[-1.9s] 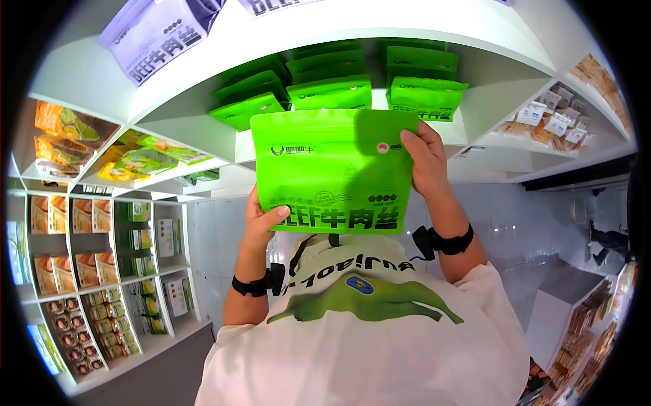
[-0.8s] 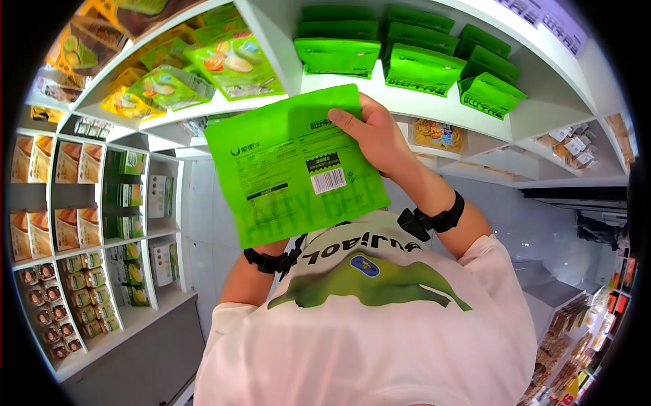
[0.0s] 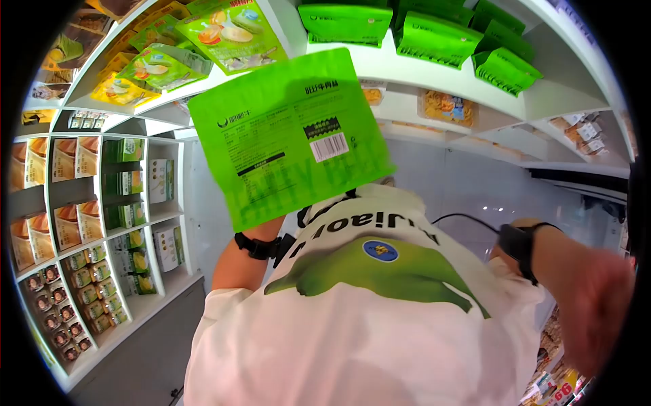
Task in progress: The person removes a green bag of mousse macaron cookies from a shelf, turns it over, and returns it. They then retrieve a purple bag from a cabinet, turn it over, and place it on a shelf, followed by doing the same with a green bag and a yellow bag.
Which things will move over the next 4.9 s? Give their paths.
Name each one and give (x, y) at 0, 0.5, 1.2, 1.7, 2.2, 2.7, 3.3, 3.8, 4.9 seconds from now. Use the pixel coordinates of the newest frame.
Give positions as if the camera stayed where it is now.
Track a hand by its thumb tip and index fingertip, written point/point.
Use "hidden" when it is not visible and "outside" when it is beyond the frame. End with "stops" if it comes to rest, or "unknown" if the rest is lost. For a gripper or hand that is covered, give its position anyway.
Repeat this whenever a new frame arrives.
green beef jerky bag: (290, 137) (301, 135) (310, 109) (340, 61) (344, 48) stops
left hand: (239, 159)/(272, 130) (247, 169)/(284, 141) (298, 114)/(322, 101) (338, 64)/(313, 59) (350, 71)/(336, 70) (348, 61)/(339, 69) (341, 69)/(330, 74) (325, 83)/(320, 76) (333, 319)/(344, 313)

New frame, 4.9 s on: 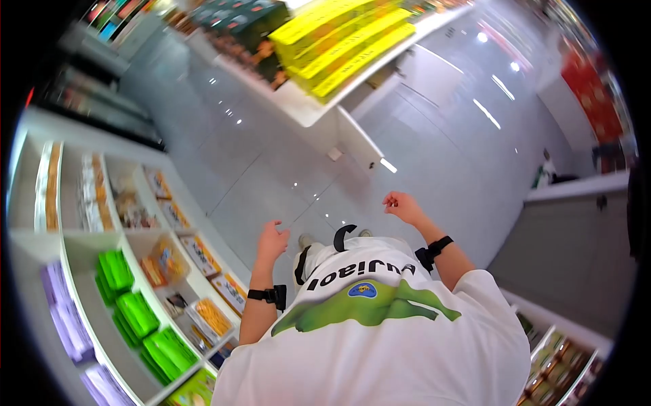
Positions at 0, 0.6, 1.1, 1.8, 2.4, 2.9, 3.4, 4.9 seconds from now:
yellow beef jerky bag: hidden hidden (371, 79) (371, 79) (371, 79) (371, 78) (382, 83) (470, 95)
left hand: (287, 229)/(280, 222) (381, 153)/(376, 148) (428, 120)/(421, 121) (440, 100)/(434, 103) (389, 79)/(380, 78) (381, 78)/(376, 78) (387, 80)/(385, 81) (456, 72)/(456, 78)
right hand: (387, 209)/(387, 203) (457, 179)/(457, 179) (489, 138)/(486, 133) (487, 124)/(484, 122) (431, 124)/(429, 124) (424, 122)/(422, 122) (427, 116)/(426, 116) (484, 65)/(477, 68)

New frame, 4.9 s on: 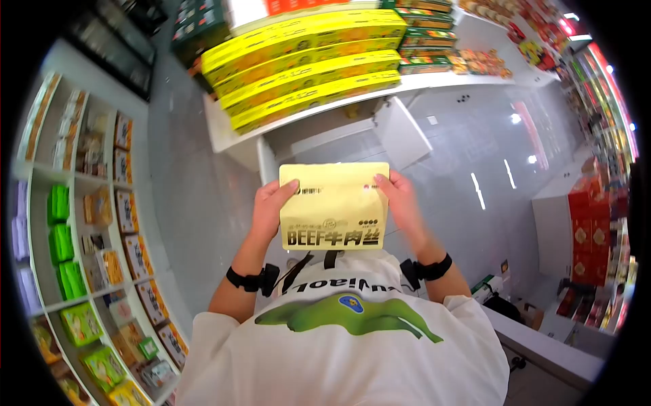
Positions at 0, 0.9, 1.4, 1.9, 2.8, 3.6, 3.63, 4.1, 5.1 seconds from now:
yellow beef jerky bag: (334, 206) (161, 272) (144, 267) (110, 268) (82, 228) (80, 212) (80, 211) (81, 193) (86, 152)
left hand: (294, 178)/(301, 183) (137, 288)/(141, 283) (122, 282)/(125, 278) (95, 281)/(97, 277) (72, 243)/(72, 242) (71, 209)/(70, 211) (71, 209)/(70, 211) (71, 190)/(72, 189) (75, 157)/(75, 161)
right hand: (378, 173)/(369, 173) (137, 239)/(143, 242) (125, 243)/(129, 244) (94, 252)/(96, 252) (71, 210)/(72, 210) (71, 206)/(72, 204) (71, 205)/(72, 204) (74, 184)/(75, 182) (78, 139)/(80, 140)

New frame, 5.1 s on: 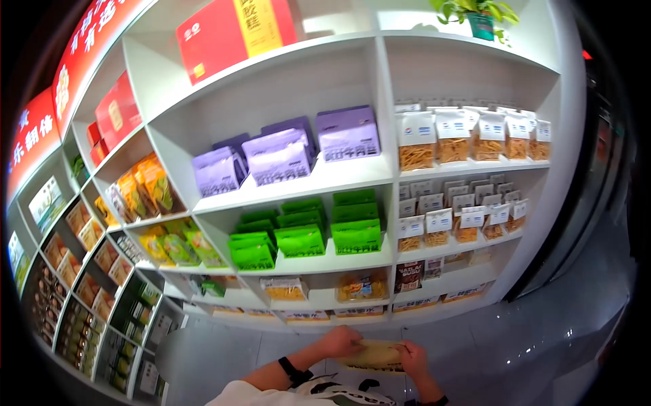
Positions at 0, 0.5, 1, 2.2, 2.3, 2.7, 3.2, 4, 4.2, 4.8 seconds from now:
yellow beef jerky bag: (374, 355) (310, 343) (242, 313) (296, 248) (298, 250) (301, 250) (299, 250) (295, 252) stops
left hand: (361, 344)/(357, 339) (295, 339)/(294, 334) (236, 315)/(235, 311) (285, 258)/(271, 248) (289, 262)/(274, 252) (294, 264)/(283, 255) (291, 264)/(290, 257) (281, 269)/(275, 265) (282, 273)/(278, 266) (229, 340)/(230, 335)
right hand: (397, 345)/(396, 345) (339, 330)/(339, 330) (268, 307)/(268, 307) (318, 254)/(323, 244) (320, 260)/(328, 247) (323, 261)/(328, 249) (320, 261)/(327, 247) (319, 265)/(326, 252) (320, 265)/(327, 258) (313, 290)/(316, 290)

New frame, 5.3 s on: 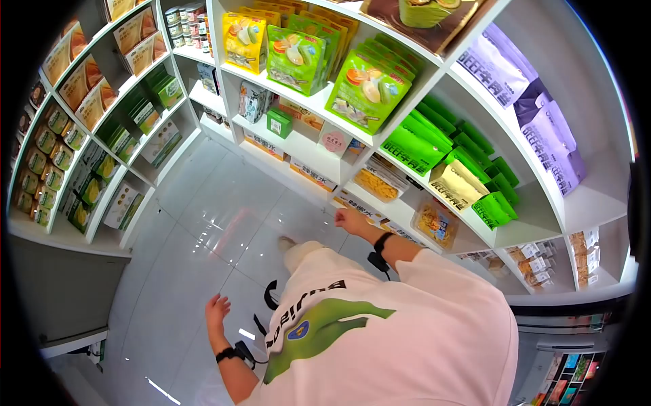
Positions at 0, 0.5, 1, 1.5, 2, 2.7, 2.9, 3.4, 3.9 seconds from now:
left hand: (222, 297)/(220, 293) (211, 347)/(213, 345) (165, 339)/(166, 336) (145, 365)/(148, 362) (111, 355)/(111, 352) (83, 296)/(86, 294) (82, 283)/(84, 284) (105, 322)/(109, 321) (127, 375)/(132, 374)
right hand: (337, 223)/(339, 219) (244, 225)/(243, 226) (160, 222)/(161, 224) (188, 262)/(192, 267) (139, 262)/(142, 266) (149, 300)/(150, 299) (165, 369)/(167, 371) (162, 402)/(162, 401) outside

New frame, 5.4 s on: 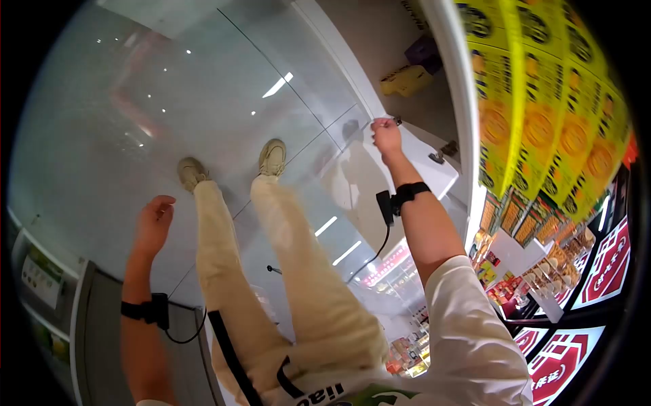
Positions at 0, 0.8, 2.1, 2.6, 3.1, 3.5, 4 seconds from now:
yellow beef jerky bag: (406, 80) (400, 77) (103, 372) hidden hidden hidden hidden
left hand: (169, 207)/(171, 199) (216, 140)/(218, 135) (116, 291)/(151, 270) unknown
right hand: (373, 122)/(373, 121) (405, 90)/(407, 87) (205, 354)/(173, 319) unknown

